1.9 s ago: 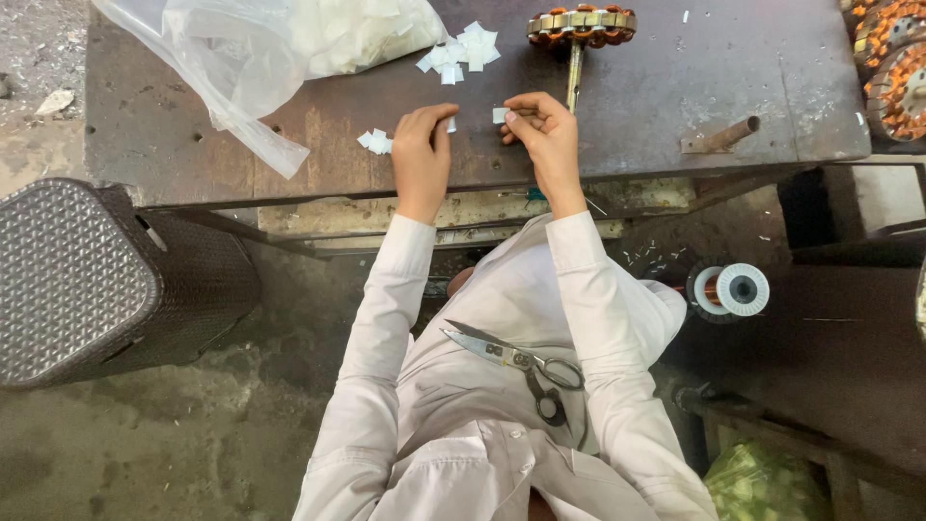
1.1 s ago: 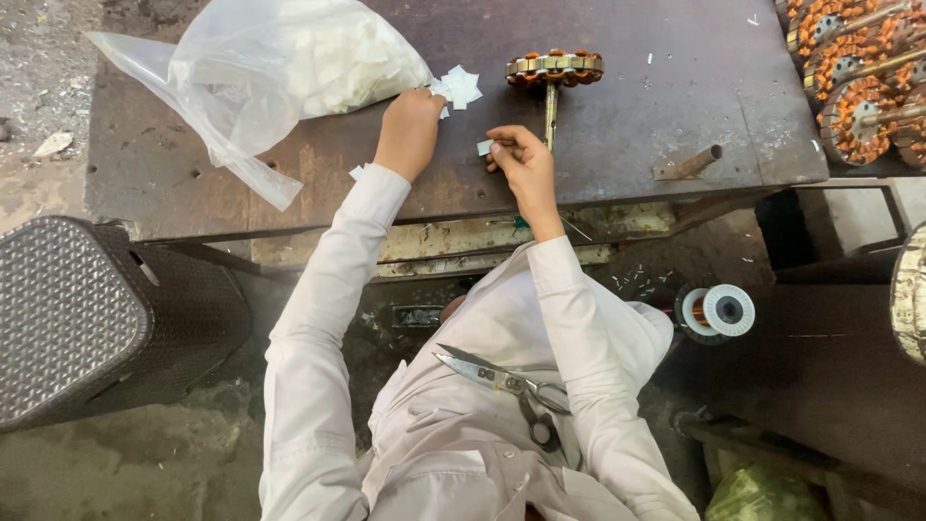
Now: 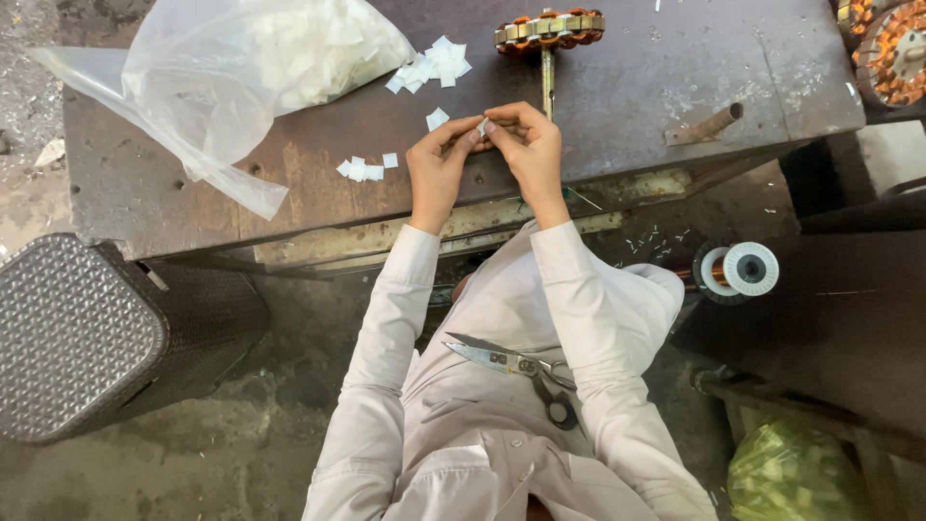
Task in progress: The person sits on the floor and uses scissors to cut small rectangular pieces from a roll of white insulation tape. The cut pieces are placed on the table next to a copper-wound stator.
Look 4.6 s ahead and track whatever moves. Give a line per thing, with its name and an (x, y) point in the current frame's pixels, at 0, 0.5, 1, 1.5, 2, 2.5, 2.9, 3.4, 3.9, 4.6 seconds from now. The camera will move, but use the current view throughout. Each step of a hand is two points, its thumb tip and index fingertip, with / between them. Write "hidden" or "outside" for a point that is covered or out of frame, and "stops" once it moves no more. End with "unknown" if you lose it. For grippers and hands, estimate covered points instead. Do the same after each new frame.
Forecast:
large metal scissors: (524, 365) (524, 365) (529, 372) (543, 347) (471, 263) stops
small white insulation square: (482, 127) (495, 134) (476, 152) (456, 171) (452, 231) (455, 237) (457, 243) (460, 252) (378, 178) hidden
left hand: (474, 133)/(478, 119) (485, 143)/(492, 130) (476, 160)/(482, 156) (452, 171)/(450, 159) (444, 234)/(442, 224) (447, 242)/(445, 234) (452, 243)/(450, 236) (455, 247)/(453, 239) (374, 178)/(377, 169) (403, 163)/(403, 147)
right hand: (489, 124)/(488, 115) (504, 144)/(513, 120) (561, 407)/(558, 383) (569, 377)/(583, 361) (462, 306)/(478, 291) (454, 307)/(480, 298) (463, 305)/(482, 307) (464, 297)/(482, 305) (466, 293)/(482, 301) (465, 293)/(490, 304)

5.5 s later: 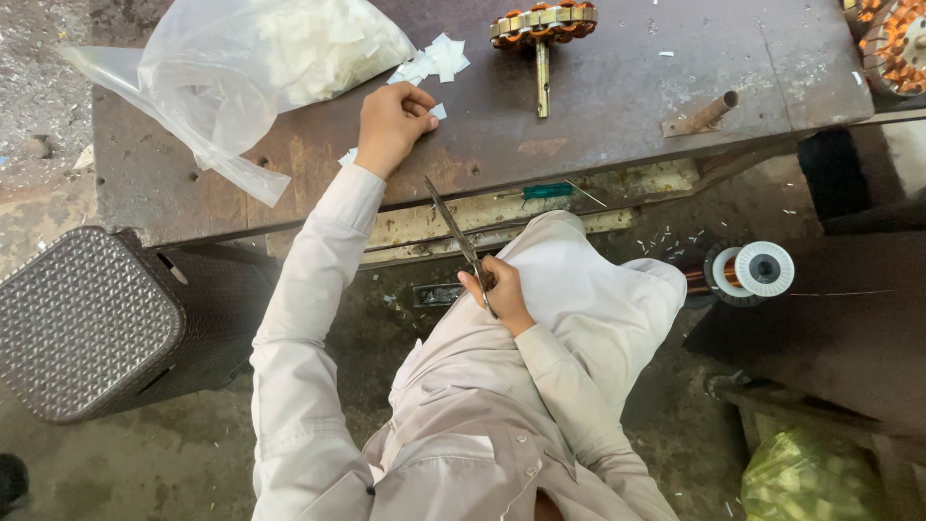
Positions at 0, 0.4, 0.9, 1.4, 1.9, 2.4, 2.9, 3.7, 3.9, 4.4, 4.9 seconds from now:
large metal scissors: (467, 252) (463, 249) (457, 251) (456, 251) (457, 250) (455, 251) (454, 251) (434, 270) (435, 274) (439, 271) (437, 266)
small white insulation square: (437, 111) (443, 113) (445, 119) (445, 119) (445, 119) (445, 119) (445, 119) (445, 119) (445, 119) (456, 131) (455, 123)
left hand: (433, 121)/(428, 104) (436, 123)/(447, 99) (404, 81)/(406, 64) (405, 81)/(396, 75) (394, 77)/(393, 69) (395, 86)/(392, 68) (435, 108)/(435, 108) (452, 116)/(450, 102) (452, 122)/(450, 112) (456, 130)/(455, 121) (456, 117)/(465, 114)
right hand: (461, 275)/(489, 285) (461, 276)/(489, 284) (459, 277)/(487, 283) (457, 277)/(486, 281) (457, 276)/(485, 281) (458, 277)/(484, 282) (457, 276)/(484, 281) (444, 299)/(474, 297) (444, 304)/(474, 302) (446, 296)/(477, 295) (444, 291)/(472, 290)

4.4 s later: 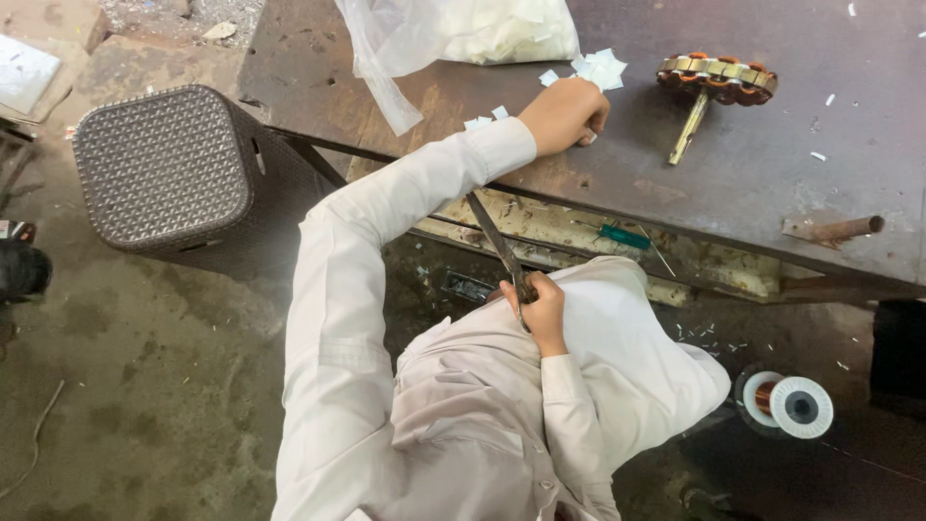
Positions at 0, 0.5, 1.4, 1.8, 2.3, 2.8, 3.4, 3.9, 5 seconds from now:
large metal scissors: (506, 258) (506, 252) (558, 262) (561, 262) (565, 252) (538, 248) stops
small white insulation square: (589, 137) (595, 129) hidden hidden (580, 194) (547, 206) (548, 220) (548, 217) (545, 224)
left hand: (586, 138)/(590, 129) (595, 125)/(604, 126) (576, 125)/(584, 125) (566, 126)/(575, 127) (568, 194)/(572, 185) (535, 214)/(536, 206) (541, 224)/(540, 218) (541, 222)/(539, 217) (537, 229)/(535, 223)
right hand: (502, 283)/(530, 295) (502, 278)/(528, 288) (530, 279)/(544, 300) (533, 268)/(547, 271) (530, 265)/(543, 269) (506, 275)/(529, 269) (505, 277)/(530, 276) (514, 280)/(530, 278) (512, 274)/(534, 269)

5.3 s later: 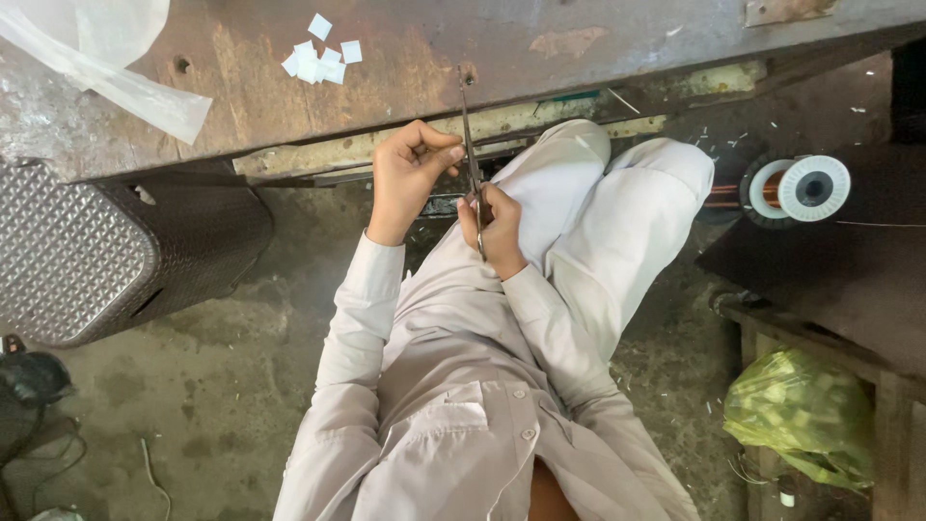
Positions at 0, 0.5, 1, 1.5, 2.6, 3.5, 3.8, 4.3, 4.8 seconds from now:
large metal scissors: (473, 171) (486, 156) (483, 159) (475, 160) (481, 150) (477, 148) stops
left hand: (458, 149)/(451, 144) (326, 45)/(330, 32) outside outside outside outside outside outside outside
right hand: (458, 201)/(471, 210) (459, 191)/(482, 208) (454, 192)/(476, 202) (452, 189)/(474, 200) (453, 187)/(475, 198) (452, 186)/(475, 196) stops

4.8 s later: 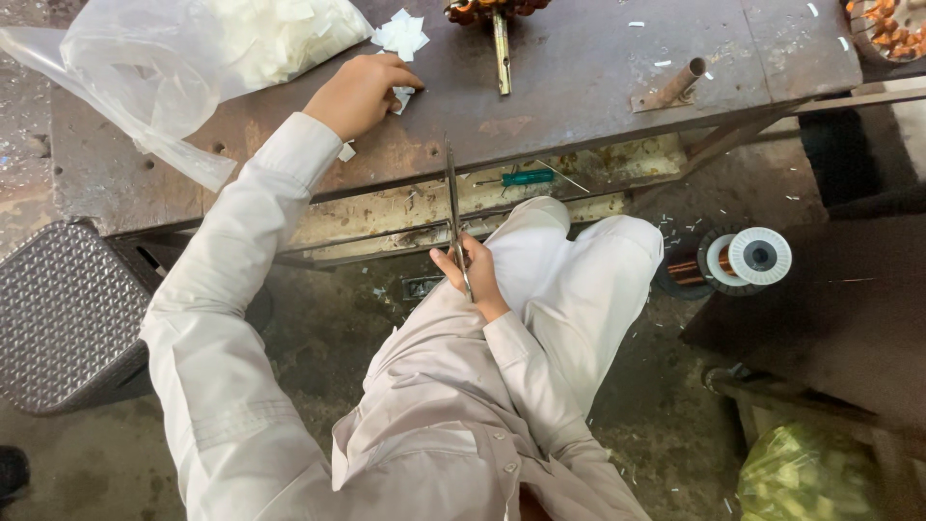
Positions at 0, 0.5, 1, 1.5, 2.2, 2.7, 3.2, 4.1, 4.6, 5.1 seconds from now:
small white insulation square: (402, 98) (399, 98) (403, 100) (399, 112) (399, 109) (405, 114) (411, 118) (434, 201) (400, 135) (399, 147)
left hand: (396, 104)/(418, 84) (397, 106)/(405, 91) (399, 113)/(411, 78) (396, 120)/(402, 100) (390, 108)/(403, 99) (393, 110)/(400, 107) (400, 125)/(405, 118) (432, 203)/(433, 192) (396, 135)/(397, 125) (391, 154)/(392, 143)

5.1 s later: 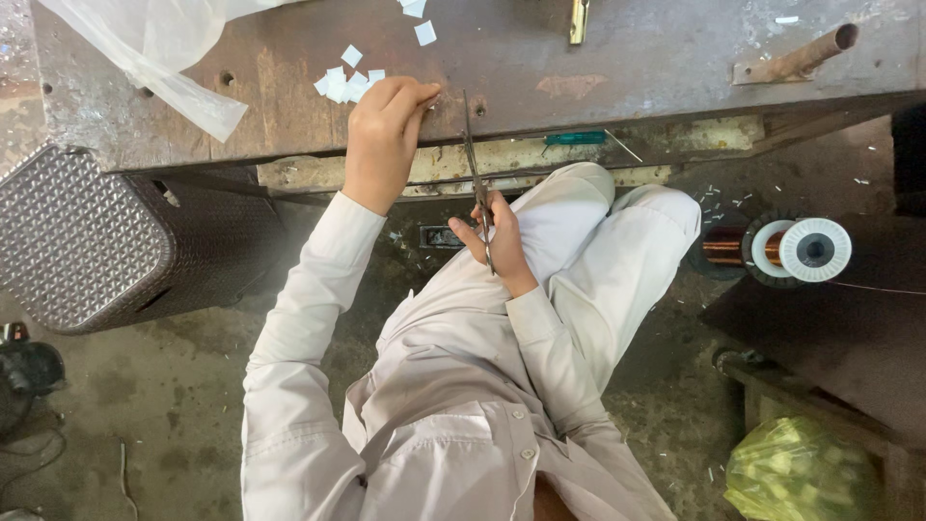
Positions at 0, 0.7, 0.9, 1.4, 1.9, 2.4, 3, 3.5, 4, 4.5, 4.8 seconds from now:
small white insulation square: (437, 95) hidden hidden hidden (440, 138) (460, 171) (459, 166) (464, 175) (348, 63) hidden hidden
left hand: (425, 102)/(429, 89) (432, 128)/(435, 119) (434, 131)/(439, 123) (442, 106)/(447, 96) (429, 143)/(429, 132) (453, 171)/(451, 162) (454, 170)/(452, 162) (459, 175)/(456, 166) (343, 74)/(349, 66) (343, 40)/(344, 28) outside
right hand: (450, 223)/(478, 215) (454, 229)/(476, 226) (453, 229)/(475, 226) (454, 230)/(475, 228) (448, 230)/(471, 218) (441, 236)/(470, 221) (462, 236)/(483, 238) (462, 225)/(487, 242) (462, 224)/(494, 240) (459, 222)/(483, 233) (458, 221)/(483, 232)

